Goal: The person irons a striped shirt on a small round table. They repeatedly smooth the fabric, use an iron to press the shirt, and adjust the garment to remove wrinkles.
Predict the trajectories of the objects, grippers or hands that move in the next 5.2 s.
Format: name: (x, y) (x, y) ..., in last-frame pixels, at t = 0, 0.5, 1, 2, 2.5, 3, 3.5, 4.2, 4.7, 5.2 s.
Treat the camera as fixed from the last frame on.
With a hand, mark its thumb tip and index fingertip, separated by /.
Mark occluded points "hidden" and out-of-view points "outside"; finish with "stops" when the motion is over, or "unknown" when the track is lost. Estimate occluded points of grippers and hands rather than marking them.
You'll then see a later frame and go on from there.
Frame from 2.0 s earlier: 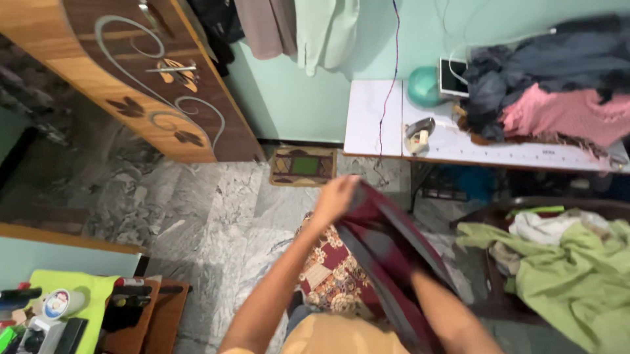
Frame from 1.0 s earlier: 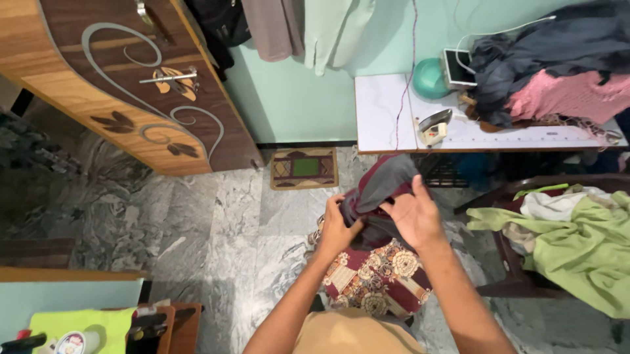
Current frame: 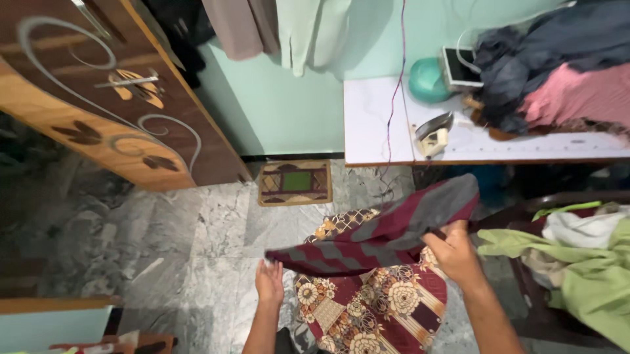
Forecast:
maroon and grey striped shirt: (384, 239) (369, 238) (360, 253) (354, 290) (346, 320) (350, 331) (347, 333) (349, 343) (334, 329) (317, 332)
left hand: (265, 258)/(263, 256) (365, 258)/(343, 231) (344, 241)/(346, 243) (327, 274)/(325, 271) (337, 290)/(344, 293) (343, 333)/(343, 313) (328, 306)/(336, 305) (358, 341)/(345, 324) (312, 342)/(325, 318) (277, 325)/(279, 298)
right hand: (425, 232)/(440, 200) (376, 236)/(385, 217) (377, 228)/(380, 220) (385, 277)/(396, 268) (378, 303)/(380, 298) (376, 322)/(385, 314) (378, 335)/(378, 326) (360, 318)/(356, 308) (352, 319)/(352, 296) (361, 333)/(358, 330)

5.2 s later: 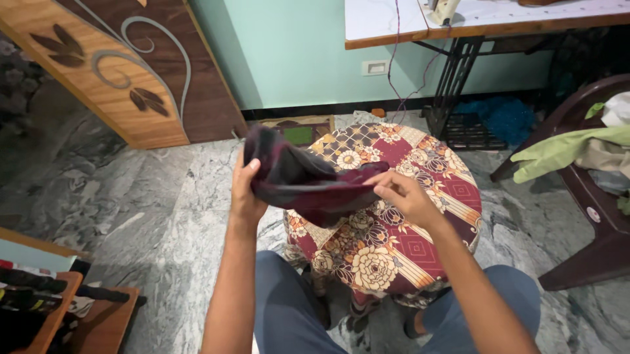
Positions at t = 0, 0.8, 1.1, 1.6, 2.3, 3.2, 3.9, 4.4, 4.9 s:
maroon and grey striped shirt: (315, 187) (325, 225) (321, 225) (333, 229) (331, 229) (348, 234) (361, 220) (359, 209) (365, 224)
left hand: (257, 163)/(259, 135) (272, 197)/(288, 185) (251, 195)/(262, 186) (259, 202)/(268, 194) (236, 216)/(252, 211) (321, 228)/(310, 229) (328, 204)/(321, 207) (376, 238)/(371, 230) (412, 290)/(408, 278)
right hand: (375, 192)/(371, 191) (334, 219)/(331, 200) (356, 223)/(361, 215) (352, 272)/(345, 260) (396, 216)/(394, 215) (367, 242)/(370, 236) (382, 245)/(372, 238) (363, 240)/(361, 224) (367, 230)/(363, 216)

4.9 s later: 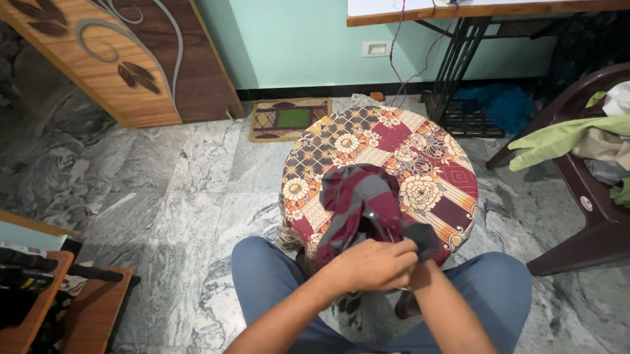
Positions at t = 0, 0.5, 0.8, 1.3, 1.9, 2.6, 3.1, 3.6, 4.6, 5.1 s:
maroon and grey striped shirt: (362, 208) (363, 201) (367, 209) (355, 204) (355, 204) (367, 188) (346, 201) (345, 201) (391, 202) (394, 194)
left hand: (408, 274)/(404, 262) (399, 250)/(396, 242) (411, 274)/(407, 264) (332, 166)/(327, 163) (333, 169)/(325, 177) (292, 154)/(292, 161) (284, 156)/(283, 167) (294, 164)/(300, 154) (359, 222)/(353, 205) (361, 204)/(359, 201)
right hand: (364, 214)/(360, 200) (366, 209)/(363, 197) (368, 211)/(365, 198) (365, 202)/(362, 189) (358, 211)/(355, 198) (449, 177)/(466, 171) (507, 184)/(525, 188) (421, 199)/(419, 197) (419, 208)/(432, 206) (432, 190)/(433, 187)

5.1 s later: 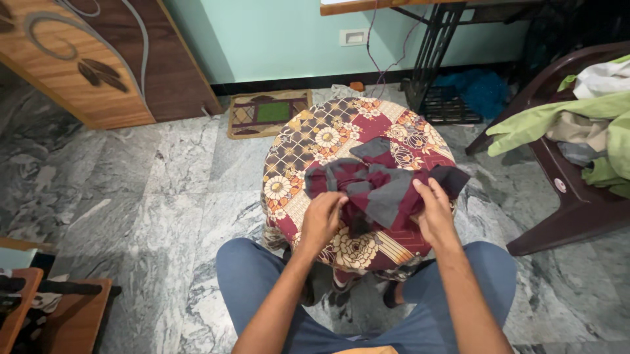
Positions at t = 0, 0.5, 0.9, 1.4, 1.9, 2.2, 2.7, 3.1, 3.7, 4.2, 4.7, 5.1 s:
maroon and grey striped shirt: (379, 189) (375, 188) (371, 193) (370, 192) (370, 197) (369, 192) (366, 187) (371, 194) (376, 186) (373, 185) (372, 193) (369, 191)
left hand: (345, 201)/(344, 198) (376, 211)/(364, 188) (353, 183)/(350, 188) (330, 179)/(331, 190) (331, 183)/(329, 189) (361, 213)/(356, 208) (361, 218)/(360, 214) (362, 199)/(357, 199) (368, 183)/(345, 161) (362, 192)/(354, 189) (365, 188)/(369, 180) (367, 188)/(370, 181)
right hand: (416, 183)/(417, 179) (413, 173)/(402, 172) (376, 204)/(381, 191) (370, 226)/(371, 222) (382, 194)/(382, 187) (379, 190)/(378, 185) (365, 212)/(365, 193) (385, 212)/(387, 203) (382, 199)/(392, 189) (375, 201)/(378, 198) (347, 228)/(348, 224) (346, 243)/(349, 238)

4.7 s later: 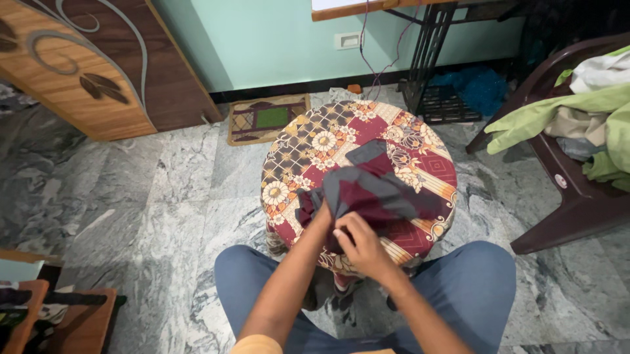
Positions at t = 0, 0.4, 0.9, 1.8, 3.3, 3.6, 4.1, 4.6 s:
maroon and grey striped shirt: (366, 195) (363, 192) (352, 193) (342, 194) (343, 199) (352, 184) (360, 183) (361, 177)
left hand: (361, 190)/(365, 181) (363, 189)/(366, 183) (360, 193)/(362, 186) (202, 174)/(206, 173) (246, 209)/(240, 199) (276, 223)/(266, 204) (305, 195)/(292, 182) (275, 161)/(272, 164)
right hand: (340, 231)/(341, 226) (340, 246)/(343, 241) (381, 190)/(393, 165) (424, 163)/(425, 155) (436, 197)/(441, 179) (416, 220)/(443, 196) (400, 227)/(414, 220) (466, 202)/(471, 192)

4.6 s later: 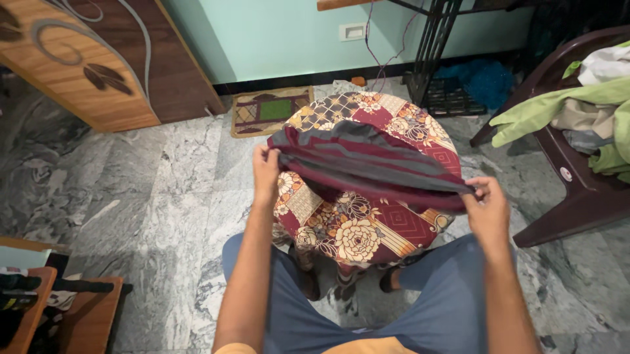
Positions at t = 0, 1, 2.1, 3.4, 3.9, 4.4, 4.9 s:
maroon and grey striped shirt: (362, 167) (317, 198) (333, 192) (325, 182) stops
left hand: (278, 151)/(274, 154) (221, 174)/(209, 167) (390, 138)/(389, 134) (351, 112)/(345, 114) (364, 114)/(364, 102) (365, 116)/(365, 115) (348, 106)/(342, 105)
right hand: (465, 191)/(470, 182) (427, 176)/(438, 169) (459, 189)/(454, 185) (486, 151)/(483, 142) (478, 147)/(482, 137) (478, 138)/(473, 130) (457, 114)/(452, 108)

